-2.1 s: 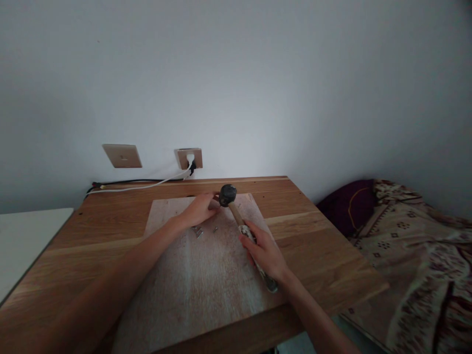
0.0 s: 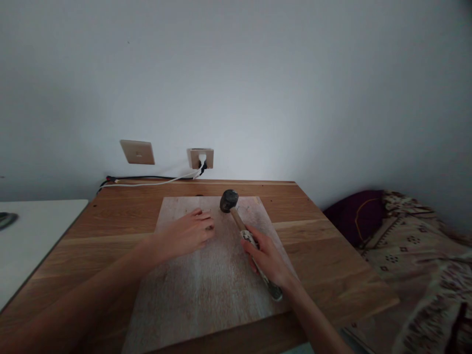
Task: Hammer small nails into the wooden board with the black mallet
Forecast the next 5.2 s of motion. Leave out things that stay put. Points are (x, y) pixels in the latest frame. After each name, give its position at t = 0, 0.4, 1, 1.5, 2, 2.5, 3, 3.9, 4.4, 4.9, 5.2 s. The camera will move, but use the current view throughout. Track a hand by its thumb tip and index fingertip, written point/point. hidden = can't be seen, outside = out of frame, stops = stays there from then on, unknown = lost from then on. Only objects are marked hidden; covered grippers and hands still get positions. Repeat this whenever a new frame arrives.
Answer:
black mallet with worn white handle: (246, 236) (246, 237) (247, 235) (239, 232) (234, 236) stops
left hand: (207, 237)/(210, 240) (215, 242)/(216, 246) (207, 209)/(214, 209) (209, 210)/(215, 205) (208, 211)/(215, 198) (206, 211)/(215, 197) (191, 225)/(192, 227) (190, 214)/(195, 216) (192, 212)/(197, 216) (201, 209)/(205, 209) (201, 210)/(205, 210)
right hand: (240, 239)/(236, 233) (240, 240)/(236, 234) (240, 240)/(237, 234) (233, 237)/(230, 232) (229, 240)/(226, 231) (228, 240)/(226, 231) (228, 241)/(226, 233) (232, 240)/(231, 232) (231, 240)/(230, 235) stops

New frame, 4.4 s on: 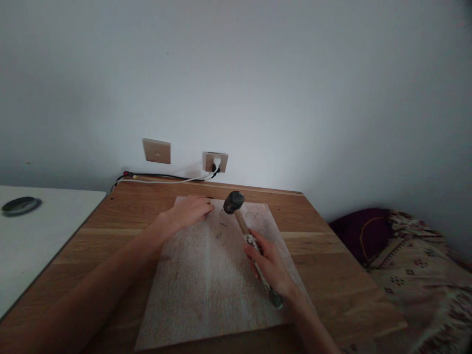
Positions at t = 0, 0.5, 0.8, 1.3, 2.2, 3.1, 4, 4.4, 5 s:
black mallet with worn white handle: (249, 240) (249, 240) (247, 240) (243, 239) (238, 242) (250, 238) (229, 239) (233, 240) (254, 235)
small metal nail: hidden hidden hidden hidden hidden (218, 236) (218, 236) (218, 236) (207, 221)
left hand: (204, 213)/(208, 217) (212, 211)/(216, 211) (212, 211)/(216, 212) (213, 212)/(217, 209) (210, 213)/(216, 203) (206, 210)/(207, 210) (203, 213)/(211, 199) (203, 214)/(207, 203) (225, 237)/(224, 244)
right hand: (243, 243)/(240, 239) (242, 244)/(239, 239) (241, 243)/(238, 239) (236, 243)/(232, 236) (232, 246)/(229, 235) (244, 240)/(243, 239) (222, 243)/(218, 233) (227, 243)/(224, 232) (246, 236)/(244, 230)

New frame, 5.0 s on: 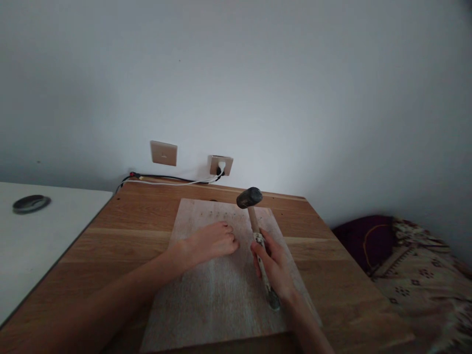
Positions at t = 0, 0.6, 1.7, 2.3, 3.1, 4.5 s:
black mallet with worn white handle: (259, 239) (247, 241) (225, 244) (248, 270) (304, 252) (232, 247)
pale wooden board: (226, 264) (226, 264) (226, 264) (224, 264) (290, 252) (224, 250)
small metal nail: (212, 224) (203, 210) (200, 211) (201, 213) hidden hidden
left hand: (229, 241)/(228, 247) (202, 212)/(204, 213) (201, 214)/(208, 203) (196, 210)/(200, 199) (249, 219)/(254, 205) (203, 206)/(207, 202)
right hand: (252, 240)/(249, 234) (239, 242)/(237, 236) (217, 248)/(214, 238) (248, 268)/(240, 267) (340, 276)/(332, 257) (227, 265)/(220, 250)

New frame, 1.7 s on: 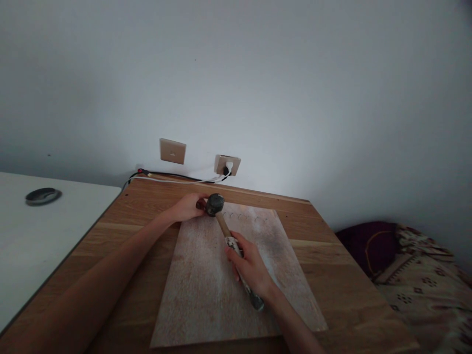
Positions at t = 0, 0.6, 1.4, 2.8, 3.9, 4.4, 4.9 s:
black mallet with worn white handle: (232, 244) (254, 270) (308, 255) (237, 247) (256, 251) stops
pale wooden board: (232, 264) (231, 263) (294, 254) (230, 250) stops
left hand: (207, 213)/(214, 203) (203, 209)/(207, 198) (255, 220)/(259, 206) (209, 205)/(213, 201) (213, 205)/(216, 206) (221, 189)/(219, 197) (223, 205)/(223, 206)
right hand: (225, 247)/(221, 237) (256, 268)/(247, 267) (345, 280)/(337, 260) (234, 264)/(227, 249) (247, 208)/(248, 202) (240, 208)/(241, 202) (230, 207)/(231, 203)

